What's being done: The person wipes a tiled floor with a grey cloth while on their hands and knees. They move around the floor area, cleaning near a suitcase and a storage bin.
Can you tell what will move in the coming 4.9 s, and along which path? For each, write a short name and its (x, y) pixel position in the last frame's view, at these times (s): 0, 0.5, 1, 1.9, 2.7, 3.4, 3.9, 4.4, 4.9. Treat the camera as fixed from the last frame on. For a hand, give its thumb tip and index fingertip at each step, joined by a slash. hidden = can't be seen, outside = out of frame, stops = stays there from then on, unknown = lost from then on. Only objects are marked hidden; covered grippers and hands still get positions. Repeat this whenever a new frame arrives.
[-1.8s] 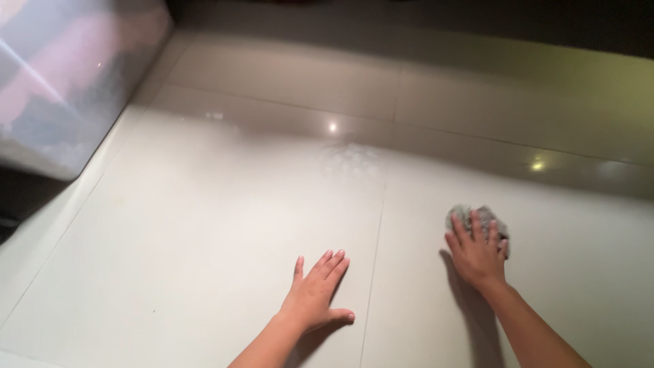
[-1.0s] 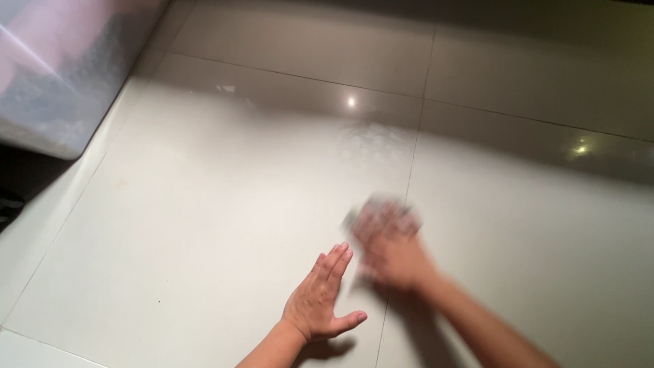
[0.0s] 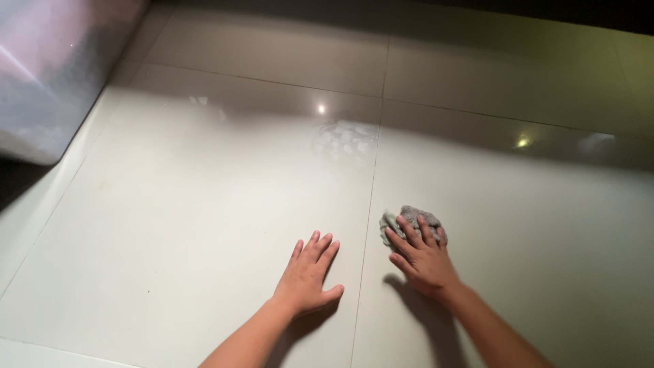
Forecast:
grey cleaning cloth: (413, 229) (435, 261) (451, 299) (449, 300) (442, 314) (404, 332) (459, 319) (378, 287) (386, 303)
left hand: (341, 289)/(336, 243) (341, 288)/(336, 240) (335, 280)/(334, 241) (457, 336)/(464, 298) (470, 335)/(458, 304) (414, 346)/(405, 310) (479, 345)/(465, 308) (403, 294)/(392, 269) (407, 325)/(407, 304)
right hand: (391, 260)/(388, 232) (406, 288)/(407, 256) (434, 338)/(427, 303) (476, 326)/(486, 283) (479, 346)/(493, 301) (485, 349)/(497, 301) (480, 349)/(491, 302) (484, 352)/(499, 307) (480, 352)/(493, 305)

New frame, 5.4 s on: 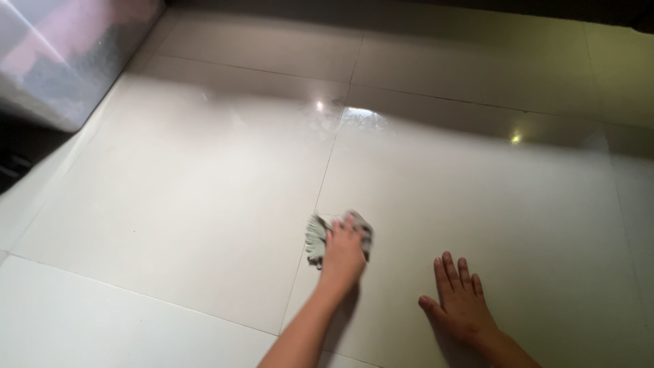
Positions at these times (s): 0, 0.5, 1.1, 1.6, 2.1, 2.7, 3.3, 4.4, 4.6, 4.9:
grey cleaning cloth: (338, 239) (320, 227) (326, 234) (408, 265) (440, 276) (424, 255) (588, 293) (521, 272) (534, 268) (459, 276)
left hand: (357, 249)/(361, 230) (340, 247)/(338, 224) (355, 249)/(346, 229) (433, 294)/(439, 266) (403, 272)/(397, 235) (417, 290)/(406, 240) (414, 291)/(411, 253) (411, 282)/(411, 250) (411, 280)/(411, 249) (405, 275)/(409, 250)
right hand: (423, 299)/(440, 261) (426, 299)/(442, 261) (430, 294)/(441, 263) (441, 293)/(458, 260) (410, 293)/(407, 265) (402, 270)/(402, 241) (545, 263)/(578, 250) (493, 291)/(486, 264) (493, 264)/(517, 243) (435, 309)/(435, 274)

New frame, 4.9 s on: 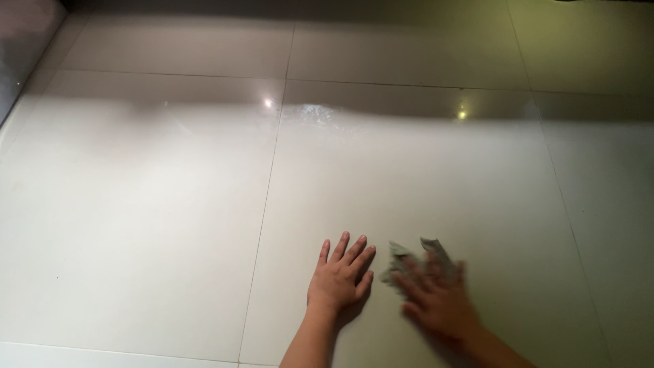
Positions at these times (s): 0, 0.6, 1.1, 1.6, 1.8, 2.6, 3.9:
grey cleaning cloth: (422, 267) (421, 227) (521, 228) (521, 219) (464, 228) (444, 232) (363, 241)
left hand: (370, 274)/(371, 248) (365, 267)/(361, 236) (368, 271)/(357, 238) (366, 269)/(357, 239) (368, 271)/(357, 239) (437, 285)/(447, 242) (352, 284)/(357, 248)
right hand: (403, 304)/(399, 269) (395, 263)/(403, 231) (495, 249)/(502, 223) (535, 204)/(530, 190) (493, 213)/(489, 195) (493, 294)/(498, 287) outside

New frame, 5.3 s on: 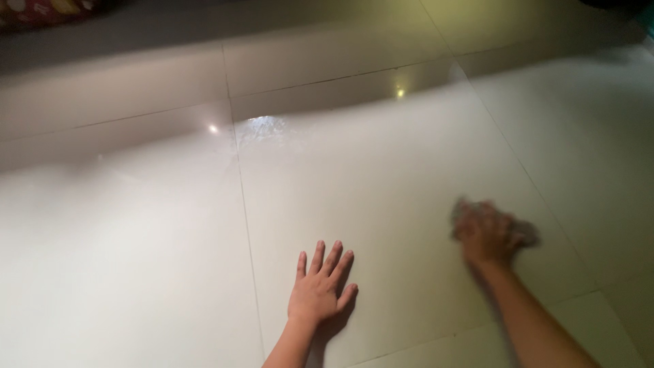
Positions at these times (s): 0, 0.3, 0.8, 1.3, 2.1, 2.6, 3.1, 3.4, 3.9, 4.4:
grey cleaning cloth: (490, 225) (398, 236) (515, 253) (504, 244) (410, 245) (336, 258) (291, 234) (259, 279) (312, 293) (241, 266)
left hand: (353, 287)/(347, 251) (354, 291)/(347, 255) (354, 288)/(348, 253) (351, 284)/(345, 249) (341, 292)/(336, 251) (335, 276)/(333, 246) (316, 245)/(305, 224) (268, 271)/(256, 248) (336, 314)/(327, 280) (264, 268)/(247, 241)
right hand: (460, 232)/(467, 215) (377, 256)/(376, 240) (494, 240)/(501, 230) (472, 240)/(485, 217) (378, 259)/(385, 229) (364, 243)/(370, 224) (358, 251)/(370, 228) (358, 251)/(370, 228) (353, 251)/(369, 225) (326, 265)/(338, 234)

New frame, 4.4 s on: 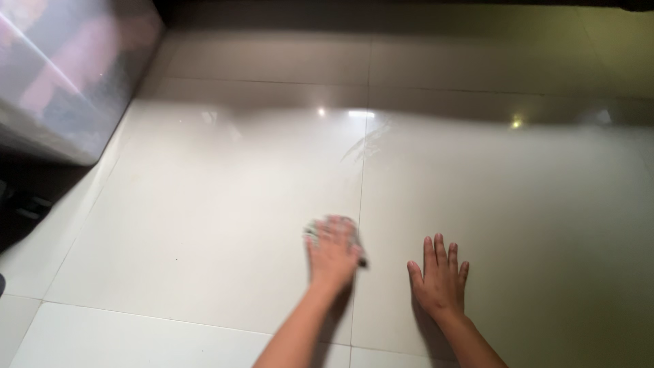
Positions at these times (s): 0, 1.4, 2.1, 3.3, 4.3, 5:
grey cleaning cloth: (335, 239) (392, 257) (373, 269) (347, 155) (332, 117) (310, 113)
left hand: (355, 248)/(345, 220) (389, 248)/(390, 218) (312, 178)/(304, 154) (297, 178)/(293, 159) (301, 173)/(283, 151) (308, 173)/(283, 152)
right hand: (411, 264)/(429, 239) (394, 256)/(405, 229) (374, 276)/(364, 256) (329, 179)/(320, 159) (315, 133)/(309, 120) (295, 131)/(288, 120)

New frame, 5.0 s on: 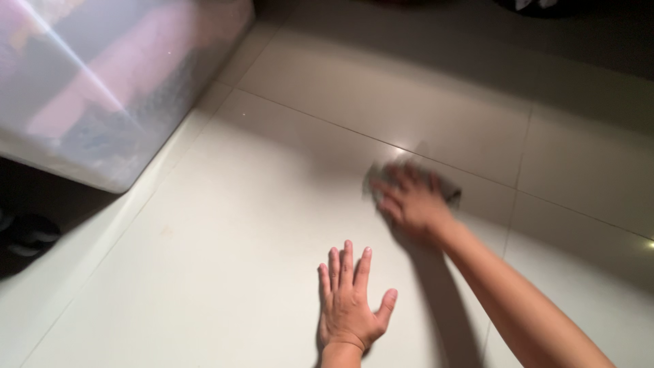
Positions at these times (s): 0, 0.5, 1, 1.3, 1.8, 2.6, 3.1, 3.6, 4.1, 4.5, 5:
grey cleaning cloth: (411, 187) (387, 247) (384, 259) (373, 257) (250, 218) (331, 255) (336, 228) (276, 197) (287, 187) (411, 210) (262, 179)
left hand: (393, 291)/(365, 247) (411, 305)/(375, 248) (373, 290)/(363, 273) (403, 268)/(397, 243) (276, 214)/(267, 194) (354, 268)/(353, 246) (355, 232)/(364, 212) (296, 192)/(295, 164) (313, 188)/(315, 165) (441, 226)/(450, 206) (288, 172)/(286, 149)
right hand: (382, 206)/(376, 183) (384, 263)/(378, 233) (408, 260)/(427, 236) (408, 263)/(423, 241) (410, 268)/(427, 245) (412, 269)/(430, 245) stops

